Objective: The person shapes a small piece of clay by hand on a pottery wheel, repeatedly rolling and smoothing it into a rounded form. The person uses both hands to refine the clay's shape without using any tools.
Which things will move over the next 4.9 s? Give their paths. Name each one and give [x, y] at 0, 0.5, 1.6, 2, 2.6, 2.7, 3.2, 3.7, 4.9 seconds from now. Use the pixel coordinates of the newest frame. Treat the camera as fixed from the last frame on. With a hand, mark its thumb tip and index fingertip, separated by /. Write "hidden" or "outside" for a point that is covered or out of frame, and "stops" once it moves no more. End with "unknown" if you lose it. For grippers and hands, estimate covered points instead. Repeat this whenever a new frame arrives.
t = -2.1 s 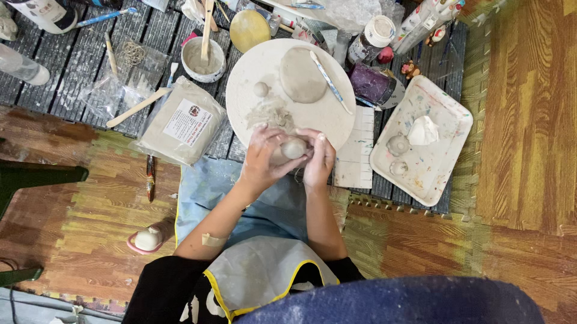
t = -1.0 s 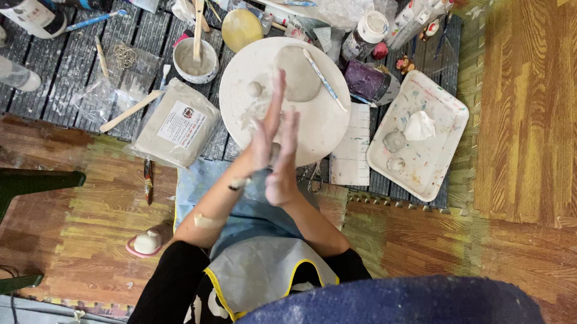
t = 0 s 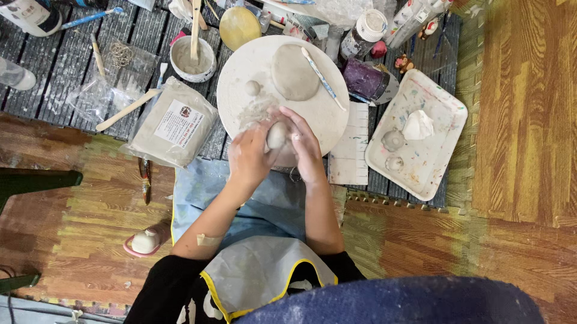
egg-shaped lump of grey clay: [277, 136] [288, 146] [280, 154] [283, 147] [284, 141] [282, 136] [293, 140] hidden [307, 137]
left hand: [281, 145]/[275, 120] [272, 119]/[272, 92] [257, 108]/[288, 66] [253, 116]/[290, 72] [264, 122]/[285, 97] [270, 119]/[284, 100] [289, 156]/[285, 136] [284, 157]/[280, 136] [300, 147]/[298, 114]
right hand: [293, 133]/[283, 108] [283, 146]/[288, 108] [287, 167]/[299, 119] [292, 155]/[304, 106] [336, 119]/[318, 97] [336, 118]/[318, 98] [303, 109]/[304, 86] [265, 121]/[281, 85] [318, 127]/[323, 108]

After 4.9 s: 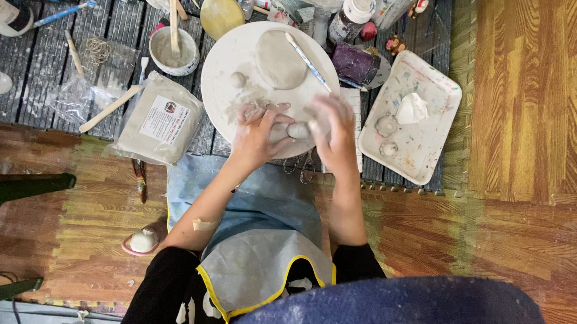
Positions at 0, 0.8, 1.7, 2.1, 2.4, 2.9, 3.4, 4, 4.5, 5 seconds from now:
egg-shaped lump of grey clay: [298, 131] hidden [291, 131] [278, 122] [273, 114] [273, 117] [270, 116] [270, 115] [275, 111] [282, 109]
left hand: [292, 142]/[287, 108] [299, 161]/[275, 94] [276, 136]/[277, 121] [275, 135]/[273, 106] [270, 130]/[268, 102] [271, 133]/[266, 105] [268, 130]/[266, 103] [270, 129]/[259, 109] [272, 127]/[270, 99] [284, 122]/[279, 95]
right hand: [309, 121]/[313, 101] [297, 69]/[319, 35] [280, 140]/[290, 119] [273, 132]/[291, 102] [270, 131]/[276, 101] [291, 109]/[278, 100] [273, 128]/[276, 108] [271, 137]/[276, 107] [277, 127]/[284, 101] [277, 123]/[286, 98]

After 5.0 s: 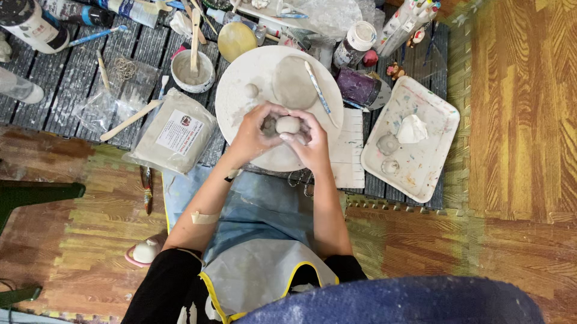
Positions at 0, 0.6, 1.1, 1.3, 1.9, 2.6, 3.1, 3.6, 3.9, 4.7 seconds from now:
right hand: [283, 138]/[292, 115] [291, 130]/[296, 109] [291, 134]/[303, 109] [292, 133]/[303, 104] [296, 127]/[290, 116] [294, 130]/[293, 108] [291, 136]/[296, 105] [299, 125]/[299, 102] [302, 121]/[295, 110] [294, 130]/[293, 106]

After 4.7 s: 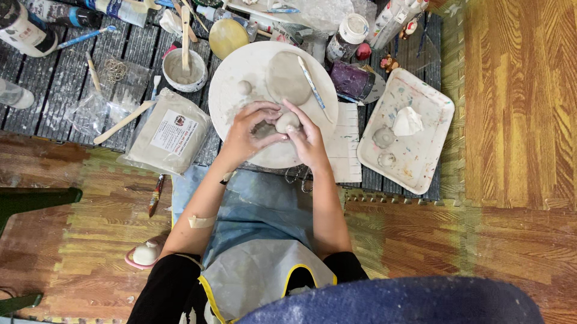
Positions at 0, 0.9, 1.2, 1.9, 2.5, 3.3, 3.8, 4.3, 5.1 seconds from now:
left hand: [285, 139]/[279, 117] [282, 138]/[284, 114] [284, 141]/[282, 115] [285, 142]/[274, 102] [283, 138]/[271, 100] [283, 144]/[283, 109] [278, 140]/[274, 111] stops
right hand: [288, 127]/[287, 102] [290, 127]/[291, 104] [286, 133]/[286, 106] [285, 138]/[289, 108] [297, 129]/[299, 106] [289, 134]/[291, 116] [283, 130]/[282, 113] [285, 129]/[288, 108] [288, 127]/[279, 112]

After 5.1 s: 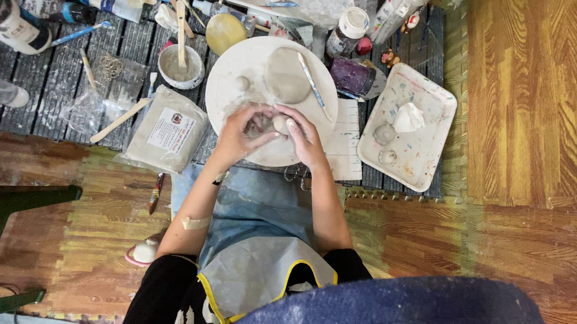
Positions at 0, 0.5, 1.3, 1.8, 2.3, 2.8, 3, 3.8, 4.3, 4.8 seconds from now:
egg-shaped lump of grey clay: [281, 124] [292, 132] [276, 121] [277, 120] [277, 121] [277, 119] [276, 120] [284, 118] [282, 122] [279, 127]
left hand: [276, 137]/[271, 112] [278, 142]/[275, 121] [275, 135]/[270, 112] [273, 132]/[268, 111] [276, 135]/[273, 112] [273, 130]/[260, 103] [272, 131]/[259, 105] [276, 138]/[271, 108] stops
right hand: [287, 124]/[279, 109] [282, 130]/[286, 124] [279, 136]/[282, 106] [297, 119]/[289, 99] [280, 134]/[282, 109] [300, 115]/[289, 102] [282, 125]/[280, 107] [281, 130]/[286, 103] [275, 136]/[287, 107] [272, 140]/[279, 115]

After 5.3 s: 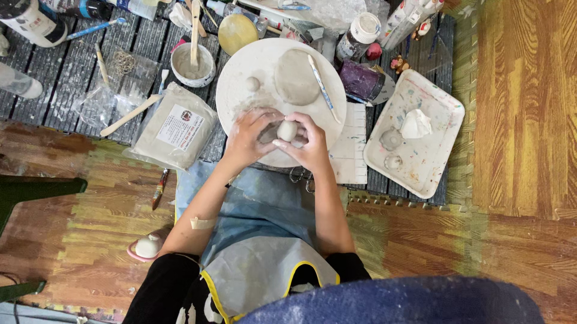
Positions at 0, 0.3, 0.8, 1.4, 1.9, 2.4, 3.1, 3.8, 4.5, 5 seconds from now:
egg-shaped lump of grey clay: [287, 131] [289, 125] [282, 126] [281, 129] [281, 129] [281, 126] [278, 119] [275, 121] stops
left hand: [283, 143]/[280, 116] [284, 142]/[281, 115] [282, 138]/[278, 116] [283, 140]/[280, 118] [281, 139]/[279, 119] [283, 140]/[267, 100] [278, 134]/[270, 104] [279, 134]/[272, 105] [281, 134]/[275, 111] [283, 138]/[274, 112]
right hand: [275, 143]/[288, 117] [297, 127]/[298, 112] [289, 133]/[292, 116] [289, 133]/[292, 124] [298, 120]/[289, 120] [299, 118]/[292, 109] [279, 134]/[284, 112] [285, 127]/[284, 111] [293, 125]/[288, 117] [288, 127]/[287, 114]

